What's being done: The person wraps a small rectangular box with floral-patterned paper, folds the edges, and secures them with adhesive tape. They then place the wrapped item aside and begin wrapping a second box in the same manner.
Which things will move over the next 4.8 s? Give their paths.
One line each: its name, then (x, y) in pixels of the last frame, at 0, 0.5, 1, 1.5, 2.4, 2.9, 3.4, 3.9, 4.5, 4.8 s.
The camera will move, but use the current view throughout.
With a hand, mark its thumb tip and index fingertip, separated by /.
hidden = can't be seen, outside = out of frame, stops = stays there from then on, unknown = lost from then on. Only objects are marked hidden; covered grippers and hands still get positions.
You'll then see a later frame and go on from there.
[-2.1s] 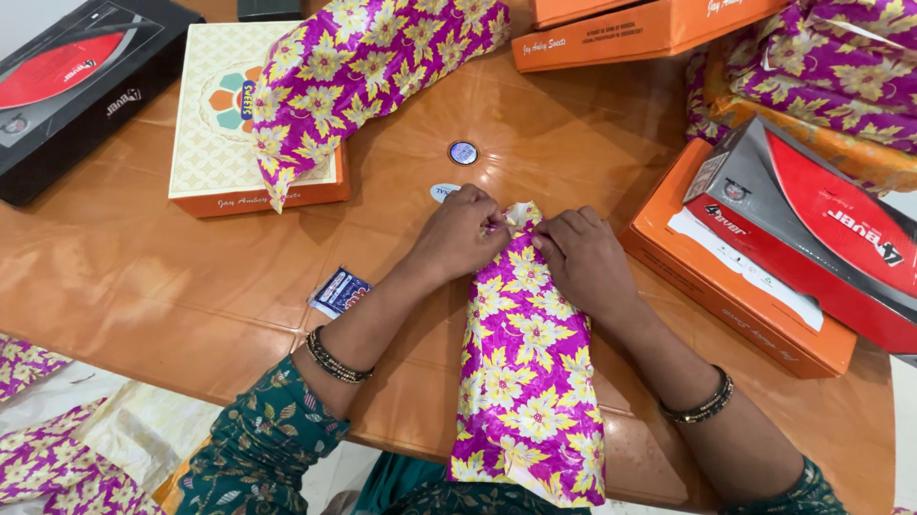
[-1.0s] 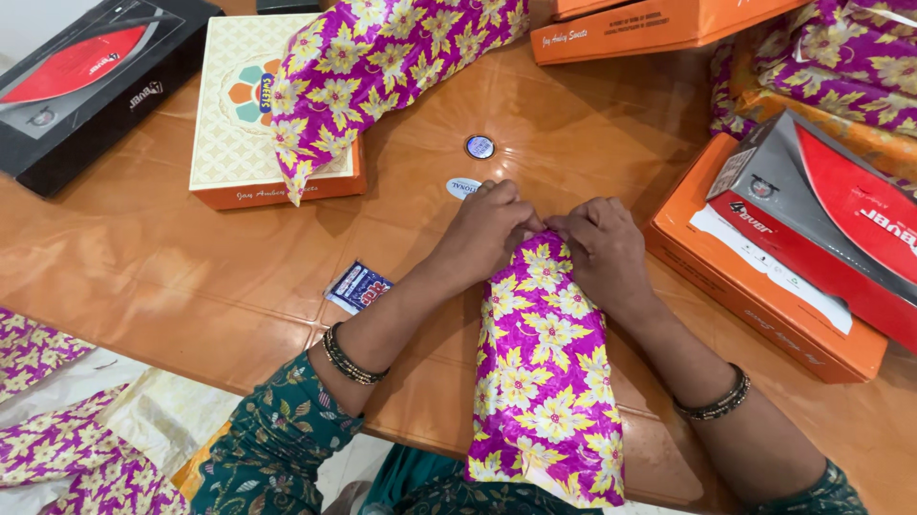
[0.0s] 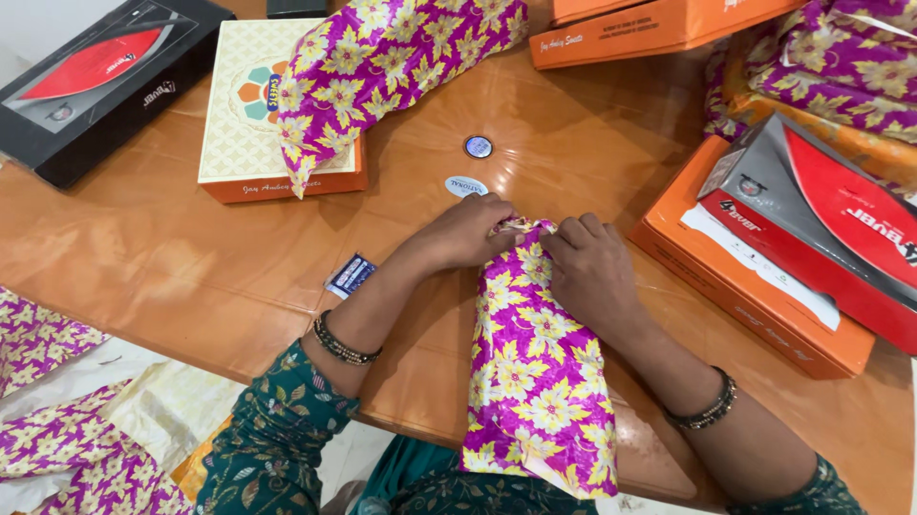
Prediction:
box wrapped in purple floral paper: (539, 358) (552, 372) (580, 385) (587, 404) (516, 288) (553, 324) (543, 318) (542, 320) stops
left hand: (521, 239)/(506, 226) (521, 221)/(512, 243) (492, 241)/(495, 242) (497, 281)/(504, 289) (450, 325)/(433, 278) (511, 430)/(529, 291) (498, 433)/(585, 302) (491, 435)/(596, 314) (487, 438)/(596, 329) (491, 435)/(596, 326)
right hand: (555, 255)/(542, 242) (548, 267)/(535, 258) (544, 282)/(531, 280) (539, 304)/(526, 306) (598, 256)/(576, 234) (547, 342)/(531, 322) (606, 247)/(619, 215) (578, 226)/(599, 212) (580, 232)/(584, 210) (541, 265)/(527, 224)

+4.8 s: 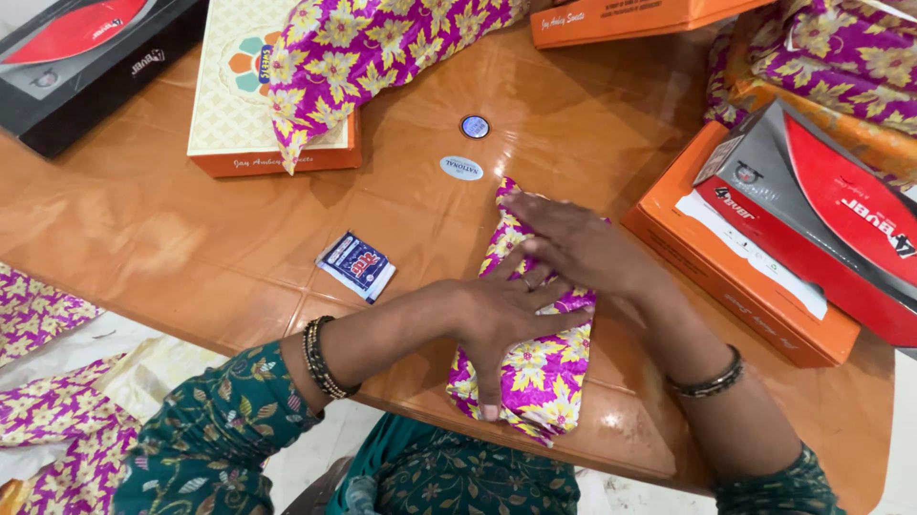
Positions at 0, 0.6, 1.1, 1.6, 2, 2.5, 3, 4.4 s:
left hand: (473, 418)/(582, 312) (470, 424)/(582, 313) (471, 424)/(583, 314) (470, 424)/(581, 314) (472, 424)/(582, 314) (470, 427)/(582, 317) (470, 427)/(581, 317) (482, 404)/(541, 319)
right hand: (528, 249)/(515, 207) (581, 218)/(604, 234) (578, 223)/(585, 220) (582, 223)/(593, 198) (598, 221)/(597, 203) (603, 228)/(596, 228) (610, 198)/(618, 202) (532, 376)/(535, 244)

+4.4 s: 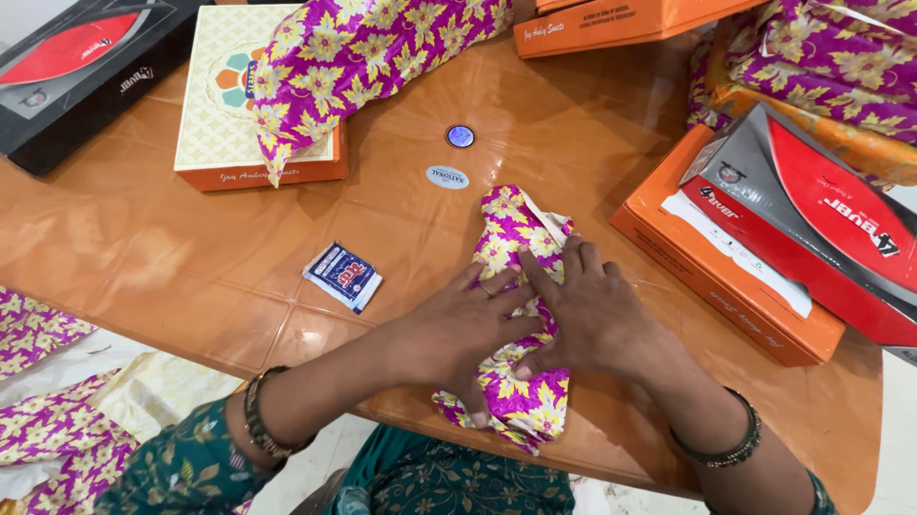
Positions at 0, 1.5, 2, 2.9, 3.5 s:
left hand: (475, 411)/(533, 324) (522, 172)/(494, 199) (513, 185)/(516, 181) (509, 150)/(493, 146) (498, 239)/(501, 209)
right hand: (524, 381)/(525, 249) (585, 199)/(589, 183) (580, 225)/(575, 207) (595, 199)/(588, 185) (582, 250)/(584, 213)

